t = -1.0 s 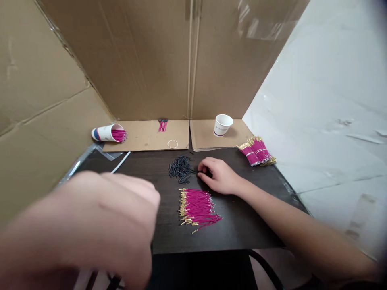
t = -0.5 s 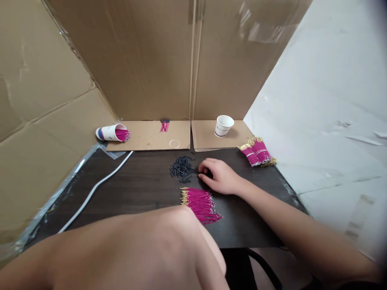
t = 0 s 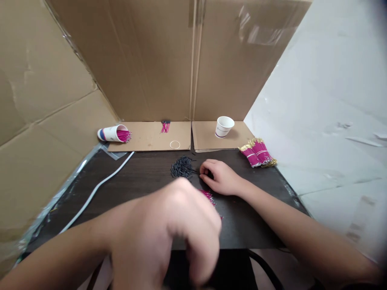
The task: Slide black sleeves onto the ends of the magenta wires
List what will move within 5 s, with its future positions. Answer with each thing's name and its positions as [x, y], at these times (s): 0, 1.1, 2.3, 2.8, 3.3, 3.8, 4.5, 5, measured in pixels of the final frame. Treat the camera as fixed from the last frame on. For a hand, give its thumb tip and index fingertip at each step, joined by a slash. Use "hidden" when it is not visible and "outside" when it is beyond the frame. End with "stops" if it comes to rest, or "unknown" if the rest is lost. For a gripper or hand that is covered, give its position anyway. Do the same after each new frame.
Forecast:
left hand: [216, 247]/[188, 249] [190, 169]/[193, 169] [192, 172]/[192, 171] [192, 164]/[192, 164] [192, 161]/[192, 159] [193, 162]/[193, 159] [194, 165]/[195, 164] [194, 164]/[195, 165]
right hand: [204, 177]/[203, 177] [200, 194]/[202, 196] [201, 165]/[200, 162] [201, 164]/[201, 164] stops

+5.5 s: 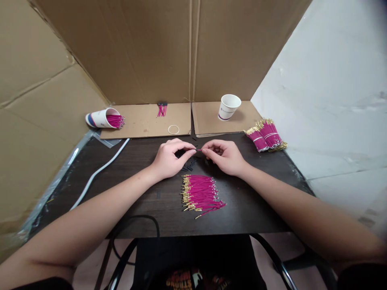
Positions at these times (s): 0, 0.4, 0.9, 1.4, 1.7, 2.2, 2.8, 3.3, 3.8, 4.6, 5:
magenta wire with gold tip: [201, 150] [202, 151] [202, 151] [202, 150] [203, 149] [209, 148] [211, 150] [211, 150] [211, 150] hidden hidden
magenta wire with gold tip: hidden hidden hidden hidden hidden hidden hidden hidden [193, 177] [203, 148] [203, 148]
left hand: [195, 151]/[196, 151] [195, 152]/[196, 151] [196, 152]/[196, 151] [195, 152]/[196, 151] [194, 154]/[195, 148] [192, 156]/[192, 157] [191, 154]/[190, 156] [188, 148]/[189, 149] [189, 148]/[193, 147] stops
right hand: [201, 150]/[202, 153] [200, 151]/[202, 154] [200, 151]/[202, 154] [200, 151]/[202, 155] [203, 148]/[204, 152] [211, 147]/[212, 150] [198, 186]/[199, 186] [199, 184]/[200, 189] [197, 176]/[200, 180] [207, 149]/[208, 152] [206, 149]/[208, 152]

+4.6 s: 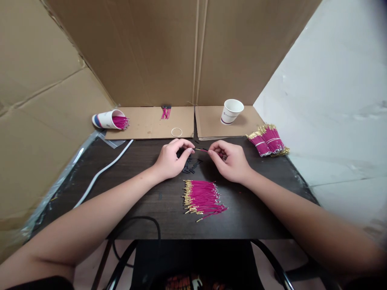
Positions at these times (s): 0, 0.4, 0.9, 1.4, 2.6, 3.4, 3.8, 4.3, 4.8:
small black sleeve: [195, 148] [195, 149] [198, 151] [199, 152] [199, 154] [199, 154] [200, 153] [199, 153] [203, 148]
left hand: [191, 149]/[193, 149] [192, 149]/[194, 149] [193, 152]/[196, 152] [195, 154]/[198, 154] stops

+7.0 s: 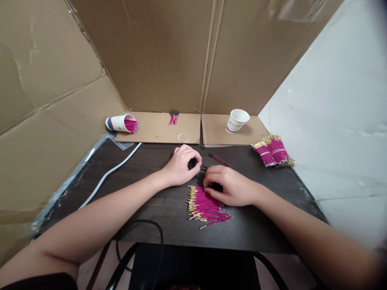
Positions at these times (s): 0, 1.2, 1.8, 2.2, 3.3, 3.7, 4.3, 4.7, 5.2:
left hand: [199, 163]/[199, 165] [200, 158]/[202, 155] [201, 159]/[203, 156] [201, 159]/[204, 157] [203, 161]/[207, 159] stops
right hand: [208, 189]/[207, 193] [216, 158]/[210, 158] [215, 159]/[209, 160] [216, 159]/[208, 160] [214, 161]/[208, 162] stops

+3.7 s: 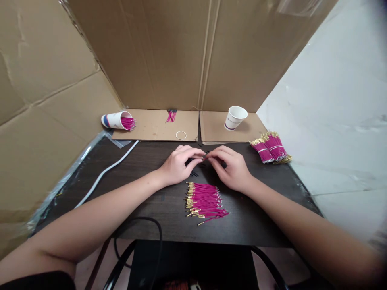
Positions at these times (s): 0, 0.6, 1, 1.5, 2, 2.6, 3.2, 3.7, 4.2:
magenta wire with gold tip: [207, 157] [207, 157] [207, 158] [206, 158] [208, 158] [207, 158] [217, 155] stops
left hand: [201, 159]/[204, 157] [201, 160]/[205, 156] [202, 159]/[204, 157] [202, 161]/[205, 156] [203, 161]/[202, 159] [202, 160]/[201, 160] [201, 164]/[200, 161] [201, 167]/[199, 165] [200, 165]/[199, 166]
right hand: [211, 159]/[206, 159] [210, 159]/[206, 159] [210, 159]/[206, 160] [210, 159]/[207, 160] [211, 158]/[208, 159] [211, 158]/[208, 159] [220, 151]/[219, 153] stops

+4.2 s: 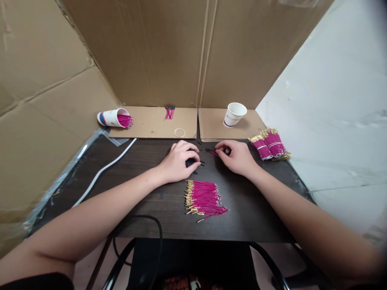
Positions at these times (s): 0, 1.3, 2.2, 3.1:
left hand: [199, 163]/[198, 164] [200, 165]/[201, 166] [195, 158]/[197, 159] [196, 150]/[198, 151]
right hand: [218, 151]/[215, 151] [207, 173]/[210, 176] [205, 178]/[206, 183] [215, 153]/[214, 157]

